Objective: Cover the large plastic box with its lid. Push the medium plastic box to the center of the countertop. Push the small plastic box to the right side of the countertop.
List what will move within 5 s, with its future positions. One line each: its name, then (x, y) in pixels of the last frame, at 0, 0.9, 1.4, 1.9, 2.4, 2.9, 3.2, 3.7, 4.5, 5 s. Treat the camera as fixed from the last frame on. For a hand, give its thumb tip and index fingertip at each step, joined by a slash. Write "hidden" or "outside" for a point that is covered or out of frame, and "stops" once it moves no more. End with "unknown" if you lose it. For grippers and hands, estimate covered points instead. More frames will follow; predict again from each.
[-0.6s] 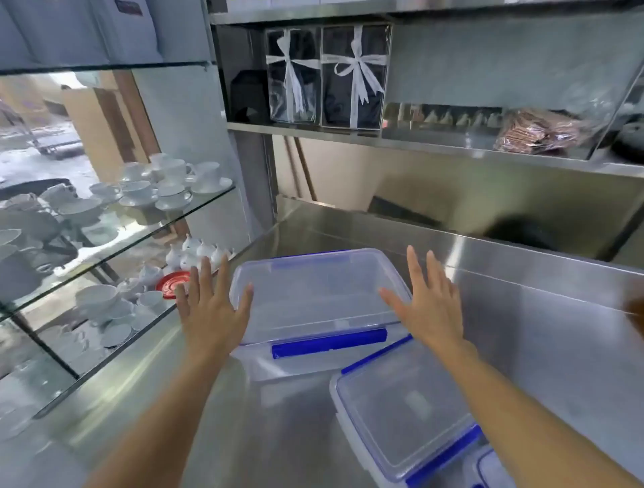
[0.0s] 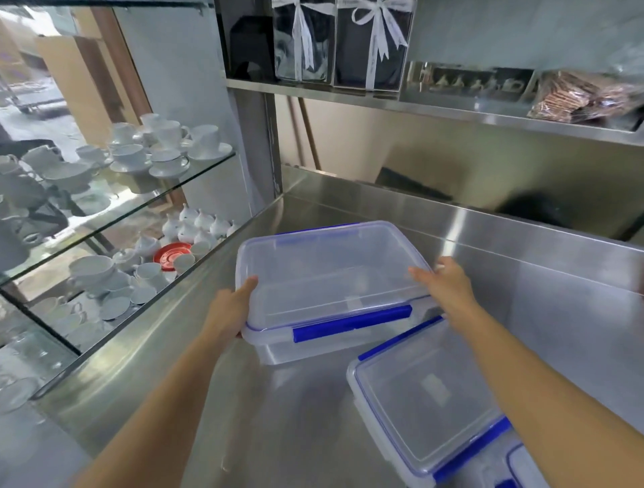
large clear plastic box with blue-clip lid: (330, 287) (348, 249) (349, 234) (341, 231) (335, 233) stops
small plain clear plastic box with blue clips: (433, 400) (433, 400) (433, 400) (433, 400) (415, 390) (436, 369) (470, 342) (463, 291) (470, 258) (470, 258)
clear plastic box with blue label and clips: (515, 470) (515, 470) (515, 470) (515, 470) (515, 470) (515, 470) (515, 470) (515, 470) (515, 470) outside
left hand: (254, 274)/(252, 296) (334, 277)/(299, 246) (327, 253)/(309, 229) (380, 273)/(369, 255) (425, 348)/(411, 356) (420, 352)/(404, 344) (475, 404)/(423, 310) (433, 337)/(442, 312) (499, 328)/(479, 304) (563, 465)/(545, 427)
right hand: (407, 264)/(434, 258) (355, 287)/(394, 251) (355, 278)/(394, 233) (428, 315)/(448, 278) (490, 374)/(500, 371) (491, 391)/(478, 380) (514, 346)/(516, 323) (481, 339)/(491, 292) (537, 348)/(532, 330) (609, 457)/(609, 433)

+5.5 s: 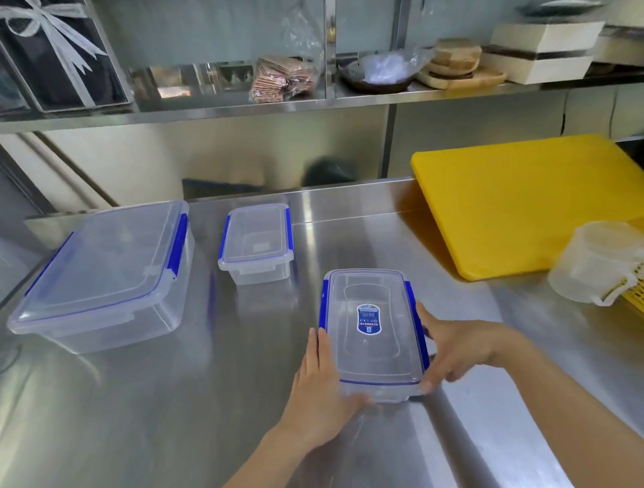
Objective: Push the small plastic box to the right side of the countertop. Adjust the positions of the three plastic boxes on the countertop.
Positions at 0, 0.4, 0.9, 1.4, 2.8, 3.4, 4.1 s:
large clear plastic box with blue-clip lid: (107, 274) (107, 274) (107, 274) (107, 274) (107, 274) (107, 274) (150, 272)
small plain clear plastic box with blue clips: (257, 241) (257, 241) (257, 241) (257, 241) (275, 233) (284, 234) (284, 234)
clear plastic box with blue label and clips: (371, 332) (348, 281) (333, 235) (364, 225) (382, 221) stops
left hand: (379, 394)/(321, 320) (341, 346)/(333, 318) (333, 270)/(320, 239) (373, 257)/(360, 233) (264, 246)/(255, 234) (143, 218)/(132, 214) (93, 271)/(72, 268)
right hand: (416, 399)/(387, 311) (366, 321)/(371, 272) (349, 256)/(351, 228) (377, 234)/(384, 220) (286, 243)/(296, 225) (231, 227)/(240, 220) (172, 265)/(189, 254)

